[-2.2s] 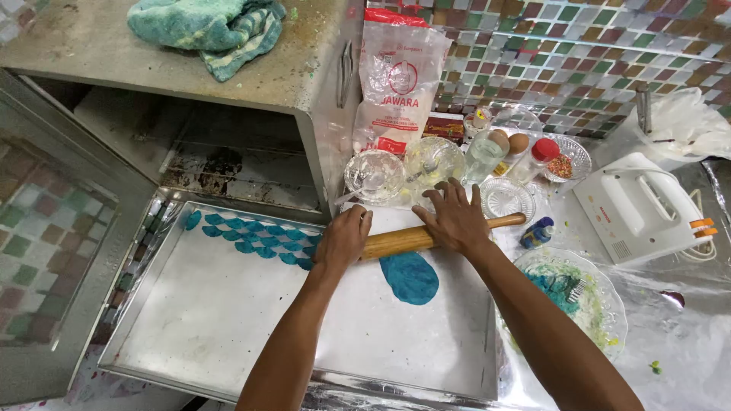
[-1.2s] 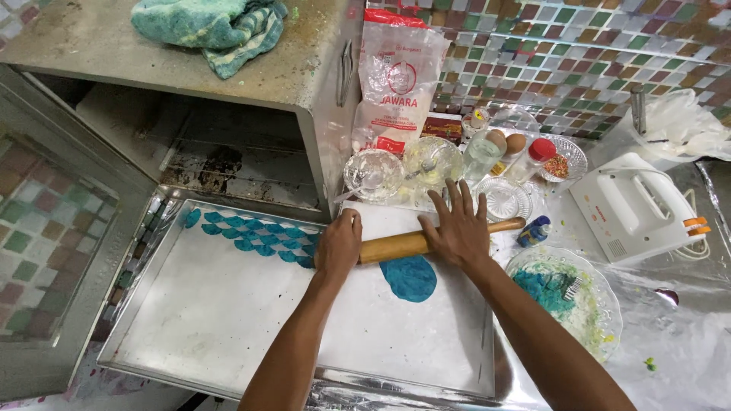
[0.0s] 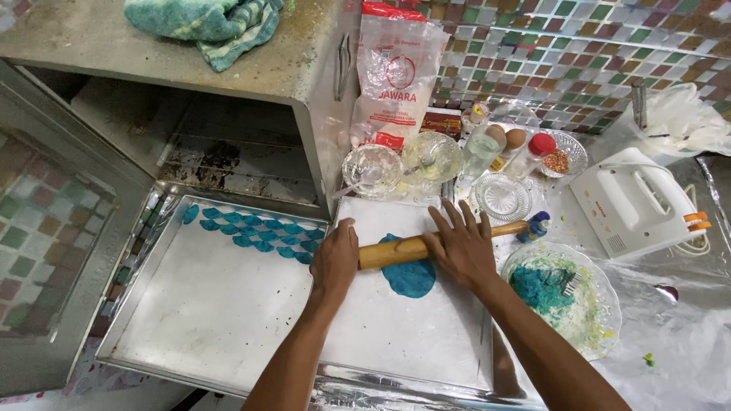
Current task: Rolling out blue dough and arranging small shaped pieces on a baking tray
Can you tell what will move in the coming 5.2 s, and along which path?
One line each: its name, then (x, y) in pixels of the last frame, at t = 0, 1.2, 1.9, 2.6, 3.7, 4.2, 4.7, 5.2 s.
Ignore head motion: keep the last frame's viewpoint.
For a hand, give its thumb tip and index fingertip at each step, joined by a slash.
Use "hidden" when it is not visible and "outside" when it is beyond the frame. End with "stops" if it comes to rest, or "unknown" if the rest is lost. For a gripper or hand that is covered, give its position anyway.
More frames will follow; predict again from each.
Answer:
wooden rolling pin: (409, 249) (408, 231) (410, 218) (411, 208) stops
small metal cookie cutter: hidden hidden hidden hidden hidden (562, 253) (429, 259) (396, 248)
left hand: (352, 229)/(353, 222) (347, 206)/(351, 203) (387, 231)/(383, 225) (369, 222)/(375, 207) (402, 288)/(405, 256) (396, 297)/(401, 265) (381, 275)/(381, 252) (376, 268)/(374, 250)
right hand: (423, 235)/(430, 209) (415, 201)/(428, 179) (429, 178)/(439, 160) (536, 197)/(537, 195) (569, 275)/(555, 274) (556, 251)/(553, 255) (424, 267)/(422, 258) (392, 252)/(394, 248)

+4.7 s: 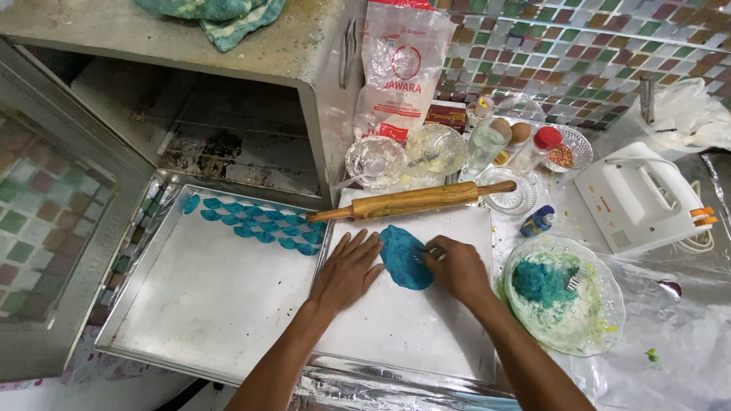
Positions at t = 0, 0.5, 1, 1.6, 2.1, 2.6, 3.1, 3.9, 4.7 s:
small metal cookie cutter: (432, 251) (399, 240) (397, 241) (400, 239) (400, 240) hidden hidden hidden hidden
right hand: (427, 259)/(425, 251) (395, 243)/(396, 239) (395, 264)/(389, 230) (389, 252)/(392, 226) (386, 253)/(392, 227) (388, 250)/(391, 226) (384, 249)/(390, 229) (382, 248)/(394, 239) (382, 247)/(394, 229)

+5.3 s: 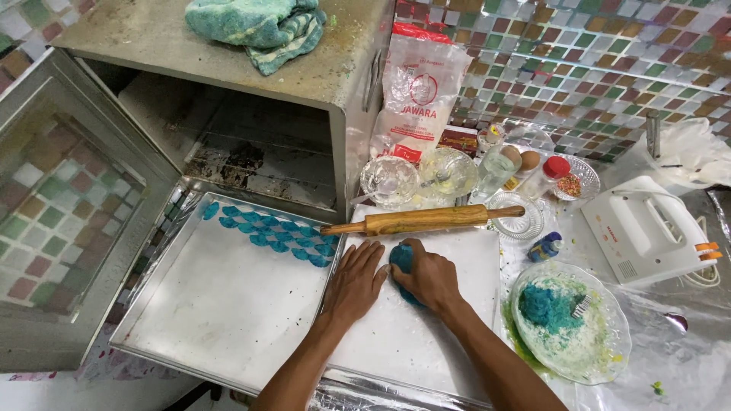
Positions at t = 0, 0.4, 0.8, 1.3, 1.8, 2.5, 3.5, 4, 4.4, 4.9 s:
left hand: (388, 267)/(383, 248) (388, 267)/(383, 253) (390, 262)/(389, 254) (389, 257)/(389, 256) (386, 250)/(389, 252) (391, 255)/(402, 237) (397, 248)/(397, 247) (399, 257)/(397, 246) (397, 256)/(397, 248) (397, 250)/(397, 250)
right hand: (392, 266)/(407, 247) (420, 254)/(435, 232) (406, 271)/(406, 263) (404, 272)/(400, 263) (404, 274)/(398, 260) (398, 265)/(397, 259) (408, 255)/(407, 259) (405, 248)/(408, 250) (414, 250)/(414, 250) (409, 262)/(412, 259)

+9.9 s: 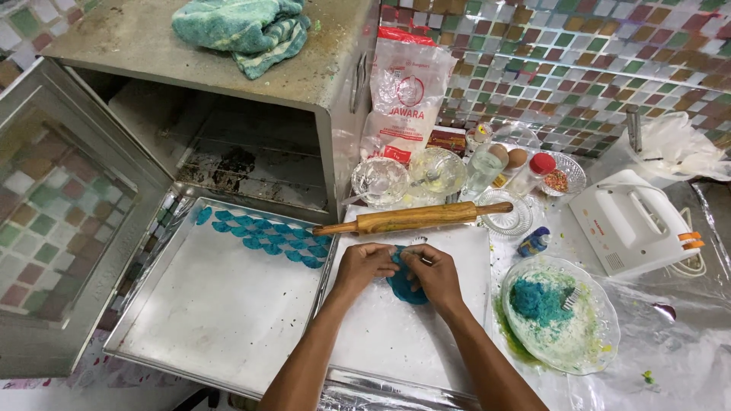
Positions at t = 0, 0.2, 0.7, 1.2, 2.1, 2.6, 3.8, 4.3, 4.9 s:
small leaf-shaped blue dough piece: (399, 252) (398, 252) (361, 252) (232, 241) stops
left hand: (392, 253)/(395, 248) (396, 261)/(397, 248) (357, 258)/(360, 247) (231, 247)/(231, 240) (232, 240)/(231, 233) (225, 244)/(230, 238) (224, 241)/(226, 238) (257, 255)/(236, 239) (379, 272)/(376, 260)
right hand: (404, 257)/(402, 253) (406, 256)/(402, 253) (404, 257)/(401, 255) (402, 260)/(398, 260) (403, 262)/(399, 260) (405, 263)/(400, 260) (405, 263)/(400, 260) (407, 261)/(401, 259) (428, 255)/(426, 241)

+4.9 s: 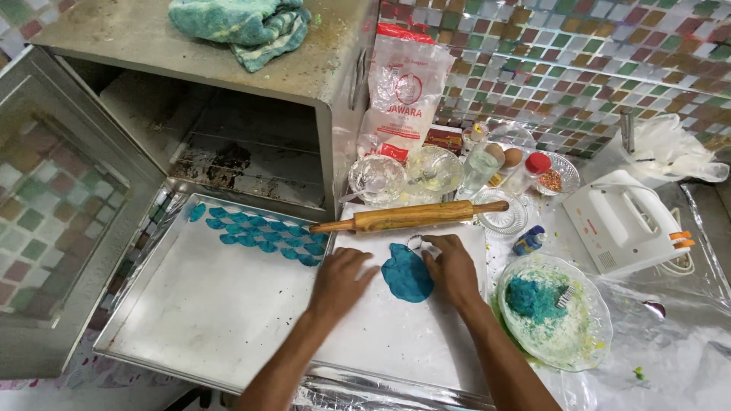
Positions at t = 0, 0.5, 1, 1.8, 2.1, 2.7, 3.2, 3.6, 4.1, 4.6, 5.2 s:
small metal cookie cutter: (415, 242) (421, 244) (416, 243) (401, 250) (401, 250) (403, 252) hidden hidden hidden hidden hidden
left hand: (377, 270)/(374, 258) (399, 266)/(391, 258) (375, 245)/(375, 243) (388, 253)/(395, 244) (387, 254)/(397, 243) (391, 260)/(398, 246) (388, 260)/(398, 245) (387, 262)/(397, 251) (388, 262)/(398, 249) (387, 262)/(397, 252) (397, 268)/(406, 258)
right hand: (426, 253)/(424, 239) (426, 254)/(425, 246) (420, 253)/(419, 249) (404, 257)/(410, 246) (404, 258)/(412, 246) (404, 260)/(410, 250) (406, 258)/(414, 258) (408, 258)/(414, 261) (419, 248)/(420, 253) (409, 259)/(437, 255) (411, 259)/(437, 256)

